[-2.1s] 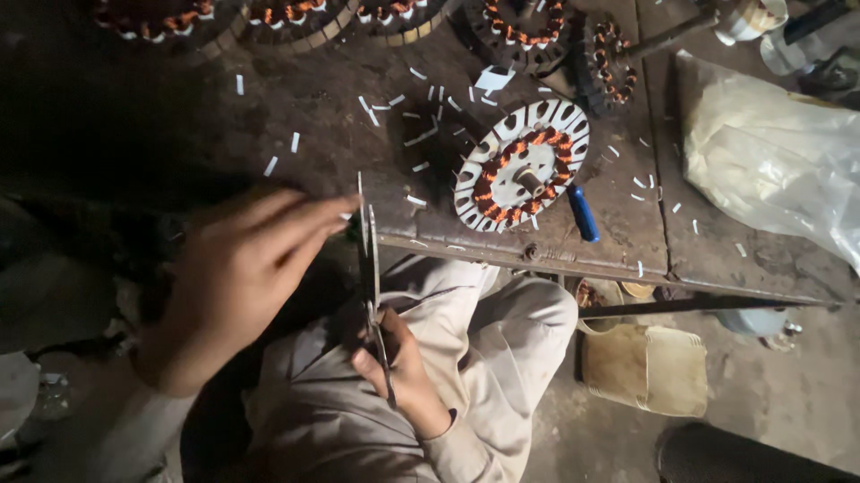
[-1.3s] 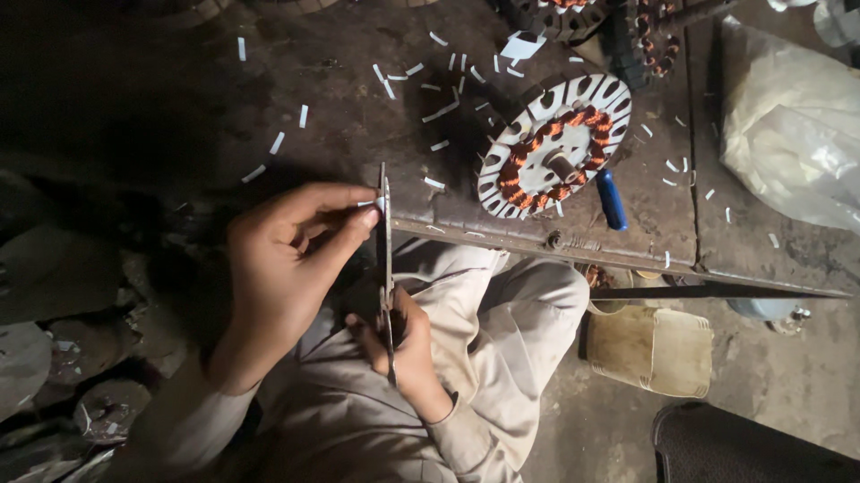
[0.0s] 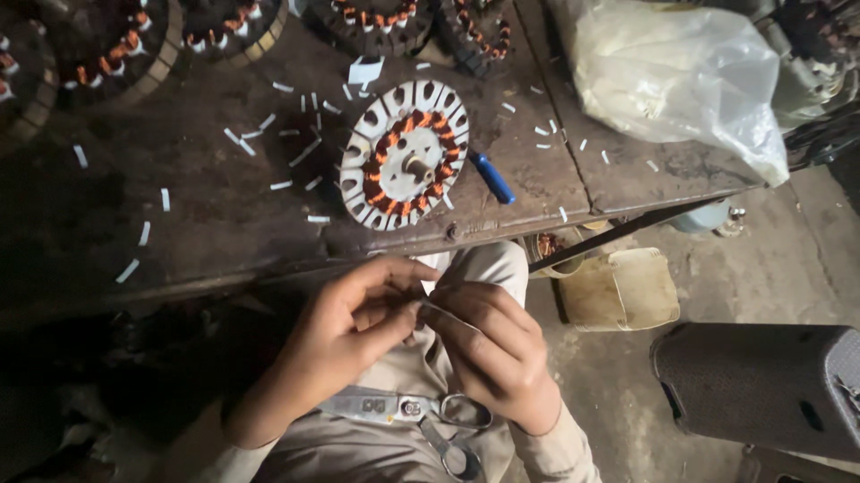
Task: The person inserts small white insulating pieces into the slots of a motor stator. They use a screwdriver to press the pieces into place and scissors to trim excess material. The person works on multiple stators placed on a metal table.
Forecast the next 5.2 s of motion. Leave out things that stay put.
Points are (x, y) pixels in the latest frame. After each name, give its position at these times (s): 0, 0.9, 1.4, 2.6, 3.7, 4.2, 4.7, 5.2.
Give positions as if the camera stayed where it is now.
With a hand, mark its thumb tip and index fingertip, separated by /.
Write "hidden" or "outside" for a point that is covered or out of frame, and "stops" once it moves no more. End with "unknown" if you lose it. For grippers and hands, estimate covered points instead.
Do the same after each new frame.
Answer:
copper-wound stator with shaft: (404, 156) (440, 183) (450, 191) (453, 199) (460, 230) (463, 221) (464, 215) (465, 198)
blue-handled screwdriver: (488, 173) (488, 173) (488, 173) (488, 173) (488, 173) (488, 173) (488, 173) (536, 160)
small white insulating piece: (427, 291) (473, 188) (484, 211) (485, 205) hidden hidden (493, 196) (494, 209)
left hand: (413, 312)/(429, 279) (441, 210)/(438, 154) (460, 214)/(466, 160) (465, 234)/(471, 169) (484, 277)/(468, 214) (484, 275)/(473, 222) (480, 249)/(460, 196) (490, 226)/(472, 174)
right hand: (443, 333)/(431, 306) (484, 188)/(505, 190) (497, 215)/(514, 220) (501, 245)/(489, 213) (467, 272)/(507, 210) (478, 276)/(512, 219) (511, 200)/(513, 178) (475, 162)/(487, 145)

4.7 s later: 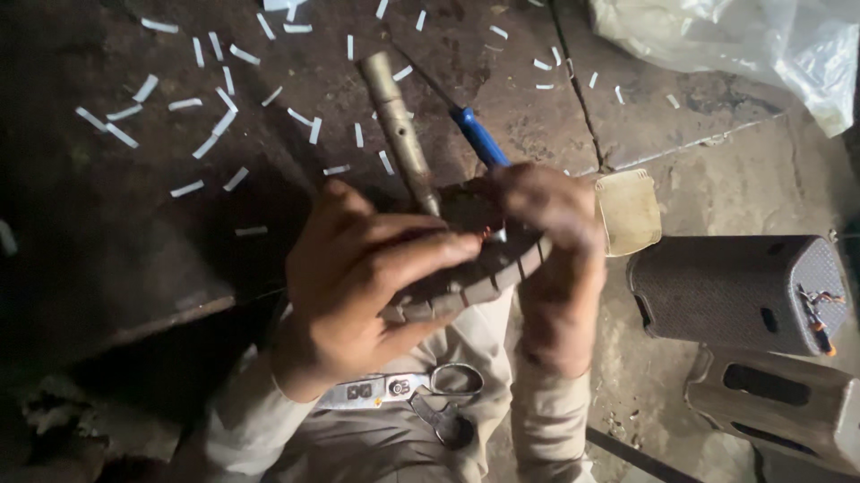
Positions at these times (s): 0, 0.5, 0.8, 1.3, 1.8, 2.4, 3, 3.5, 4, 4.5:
copper-wound stator with shaft: (460, 258) (462, 243) (461, 231) (460, 217) (460, 219) (468, 223) (455, 207) (456, 220) (467, 220) (460, 200)
blue-handled screwdriver: (470, 127) (547, 133) (600, 137) (495, 260) (494, 259) (499, 251) (501, 213) (511, 227) (510, 247) (492, 221)
small white insulating piece: (500, 235) (503, 263) hidden hidden hidden hidden hidden hidden hidden hidden
left hand: (482, 299)/(454, 245) (495, 278)/(472, 221) (487, 260)/(466, 208) (486, 253)/(469, 191) (483, 249)/(466, 197) (489, 247)/(483, 197) (479, 234)/(452, 192) (481, 243)/(454, 195) (487, 253)/(476, 192) (472, 235)/(455, 185)
right hand: (528, 252)/(528, 201) (468, 141)/(484, 117) (583, 195)/(594, 166) (518, 332)/(520, 265) (523, 332)/(515, 273) (530, 331)/(513, 265) (552, 254)/(509, 206) (548, 310)/(529, 241) (554, 324)/(528, 259) (532, 321)/(507, 240)

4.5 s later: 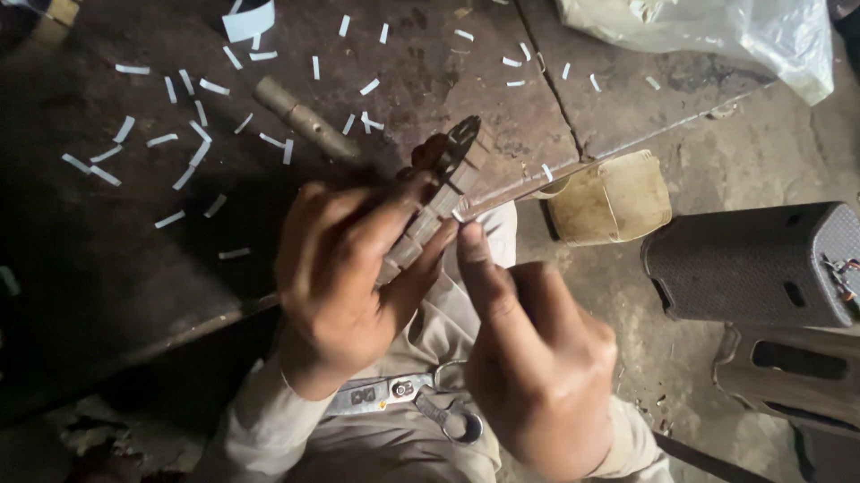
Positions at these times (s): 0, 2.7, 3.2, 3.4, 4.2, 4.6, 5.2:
copper-wound stator with shaft: (422, 204) hidden hidden hidden (413, 215) (410, 197) (417, 183)
blue-handled screwdriver: (461, 220) hidden hidden hidden (535, 293) (538, 282) (525, 265)

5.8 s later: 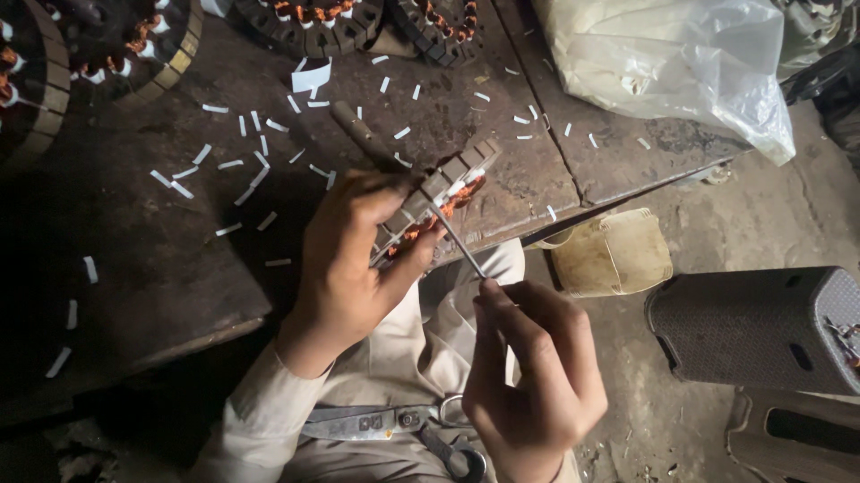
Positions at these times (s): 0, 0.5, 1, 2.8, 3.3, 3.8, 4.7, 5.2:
large metal scissors: (406, 419) (406, 419) (406, 419) (454, 427) (413, 434) (453, 421) (421, 397) (414, 414)
copper-wound stator with shaft: (425, 204) (417, 198) (412, 184) (376, 177) stops
blue-handled screwdriver: (480, 274) (437, 285) (540, 268) (454, 184) stops
left hand: (436, 230)/(412, 188) (429, 222)/(393, 183) (416, 209)/(370, 171) (541, 305)/(532, 283) (615, 121)/(664, 102) unknown
right hand: (487, 302)/(498, 288) (420, 314)/(422, 289) (532, 278)/(549, 258) (446, 444)/(455, 413) (435, 444)/(438, 419) (448, 436)/(451, 414) (466, 438)/(451, 413) (412, 469)/(414, 413)

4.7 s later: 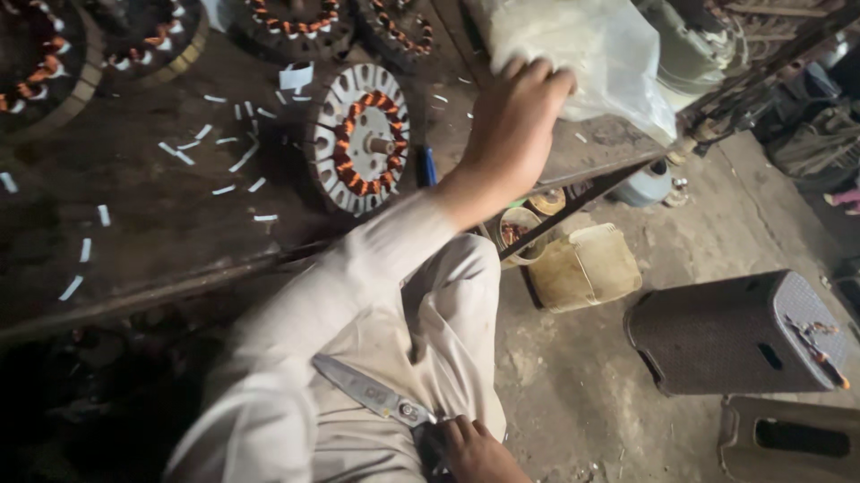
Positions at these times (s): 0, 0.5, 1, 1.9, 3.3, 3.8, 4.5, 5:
large metal scissors: (404, 409) (396, 411) (304, 362) (289, 375) (377, 430) stops
copper-wound stator with shaft: (357, 138) (357, 138) (357, 138) (357, 138) (357, 138) (357, 138) (357, 138) (306, 152)
small white insulating piece: hidden (124, 254) (87, 270) (165, 303) (371, 315) (388, 318) (369, 406) (365, 401)
left hand: (551, 102)/(562, 91) (139, 259)/(128, 241) (99, 275)/(88, 261) (171, 318)/(164, 295) (361, 323)/(367, 293) (368, 317)/(377, 292) (292, 139)/(273, 83) (285, 140)/(269, 120)
right hand: (452, 453)/(436, 428) (394, 472)/(396, 417) (311, 434)/(317, 398) (273, 426)/(291, 413) (427, 447)/(421, 398) (410, 343)/(405, 329) (373, 410)/(382, 402) (369, 411)/(377, 403)

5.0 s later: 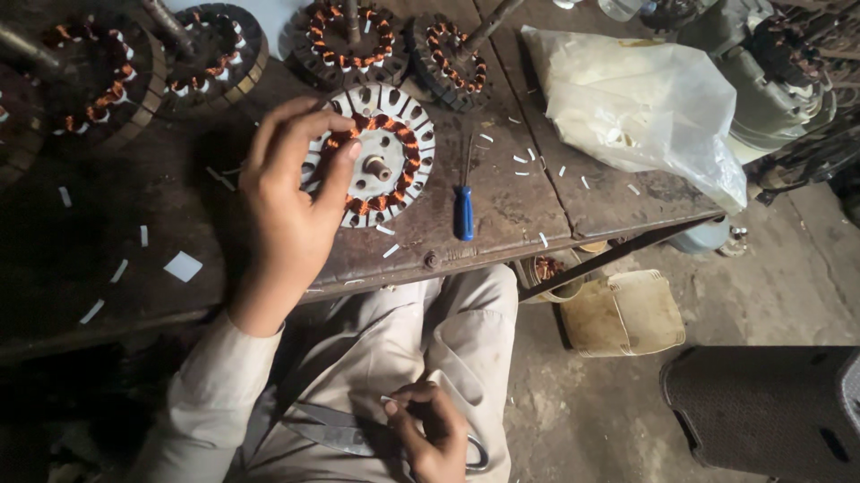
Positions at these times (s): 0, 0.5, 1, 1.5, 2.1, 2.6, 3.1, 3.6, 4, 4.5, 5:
copper-wound stator with shaft: (365, 157) (401, 171) (405, 178) (411, 184) (411, 182) (405, 193) (412, 206) (409, 207) (406, 221) (419, 239) (416, 230)
small white insulating piece: (387, 400) (434, 334) (474, 221) (431, 200) (431, 190) (439, 194) (436, 211) (429, 215) (431, 231) (440, 224) (449, 218)
left hand: (350, 146)/(338, 125) (388, 181)/(383, 156) (387, 191)/(396, 167) (393, 214)/(407, 184) (406, 217)/(418, 192) (420, 221)/(413, 154) (419, 230)/(427, 172) (418, 228)/(419, 175) (430, 247)/(405, 188) (436, 283)/(419, 224) (434, 260)/(416, 207)
right hand: (391, 411)/(399, 404) (437, 349)/(447, 341) (476, 234)/(496, 224) (441, 212)/(454, 211) (455, 210)/(437, 191) (459, 206)/(446, 193) (453, 223)/(443, 212) (463, 232)/(450, 207) (437, 242)/(460, 186) (427, 273)/(460, 219) (428, 257)/(457, 203)

